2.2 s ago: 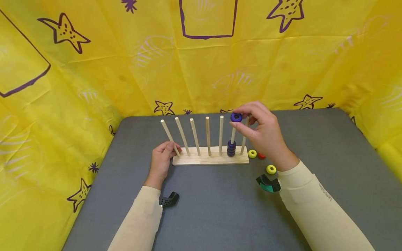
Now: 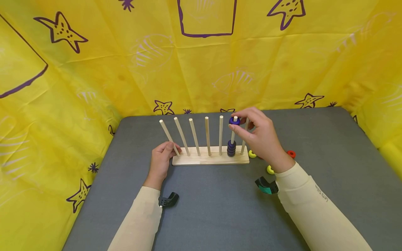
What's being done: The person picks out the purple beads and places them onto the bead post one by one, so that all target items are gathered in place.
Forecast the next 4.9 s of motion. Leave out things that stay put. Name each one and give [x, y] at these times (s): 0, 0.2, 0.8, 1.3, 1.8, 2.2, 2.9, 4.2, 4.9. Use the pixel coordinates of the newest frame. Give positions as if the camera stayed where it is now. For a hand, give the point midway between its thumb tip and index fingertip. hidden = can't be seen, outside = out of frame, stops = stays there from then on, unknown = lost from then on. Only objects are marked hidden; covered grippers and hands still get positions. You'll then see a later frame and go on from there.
purple ring bead: [235, 121] [235, 121] [232, 140] stops
right hand: [230, 123] [230, 124] [232, 122] [236, 122] [242, 122] [246, 122] [262, 128] [290, 141] [292, 147]

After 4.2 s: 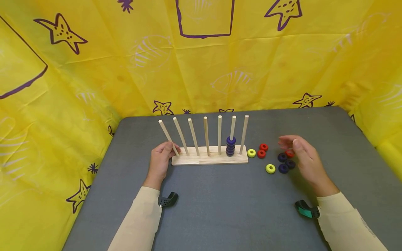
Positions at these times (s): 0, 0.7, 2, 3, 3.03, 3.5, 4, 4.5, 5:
purple ring bead: [283, 157] [283, 157] [275, 157] [275, 159] [275, 159] [277, 156] [279, 154] [279, 152] [278, 151]
right hand: [288, 140] [290, 146] [275, 158] [271, 160] [272, 160] [274, 157] [276, 156] stops

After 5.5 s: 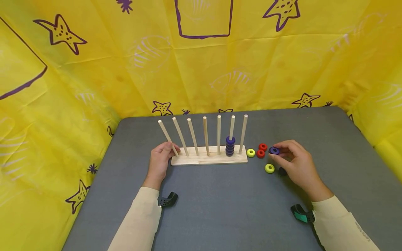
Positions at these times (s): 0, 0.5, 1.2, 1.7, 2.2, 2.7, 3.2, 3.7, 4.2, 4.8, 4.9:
purple ring bead: [274, 150] [272, 146] [263, 139] [259, 134] [253, 130] [245, 126] [236, 121] [234, 117] stops
right hand: [271, 153] [269, 150] [260, 143] [256, 138] [250, 134] [242, 128] [233, 122] [230, 119] stops

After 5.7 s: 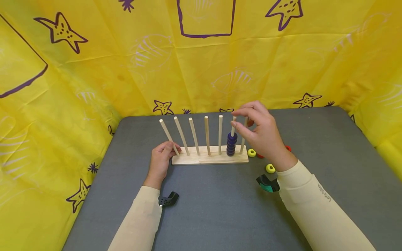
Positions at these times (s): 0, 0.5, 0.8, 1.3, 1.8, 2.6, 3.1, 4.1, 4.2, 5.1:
right hand: [231, 120] [238, 115] [249, 112] [259, 109] [268, 113] [277, 128] [282, 136] [290, 149] [290, 151] [287, 162]

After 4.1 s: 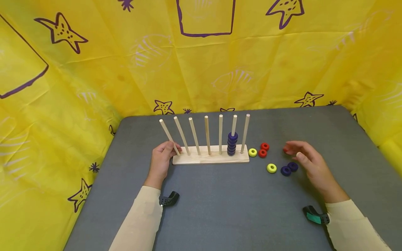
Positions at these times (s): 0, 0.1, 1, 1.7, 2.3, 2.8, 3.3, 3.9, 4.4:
purple ring bead: [293, 167] [293, 167] [293, 167] [294, 163] [293, 163] [293, 162] [293, 160] [291, 159] [289, 157]
right hand: [291, 148] [291, 151] [288, 162] [287, 164] [288, 163] [288, 163] [288, 161] [287, 160] [284, 159]

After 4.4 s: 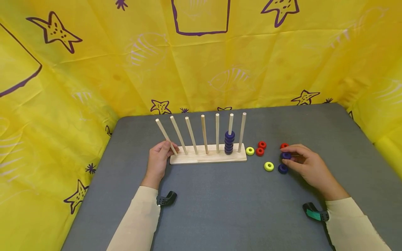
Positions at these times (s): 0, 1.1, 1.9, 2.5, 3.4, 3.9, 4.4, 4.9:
purple ring bead: [286, 155] [277, 153] [263, 137] [254, 128] [247, 117] [238, 114] [234, 116] [235, 115]
right hand: [281, 157] [272, 155] [258, 141] [250, 131] [243, 120] [235, 116] [230, 117] [231, 117]

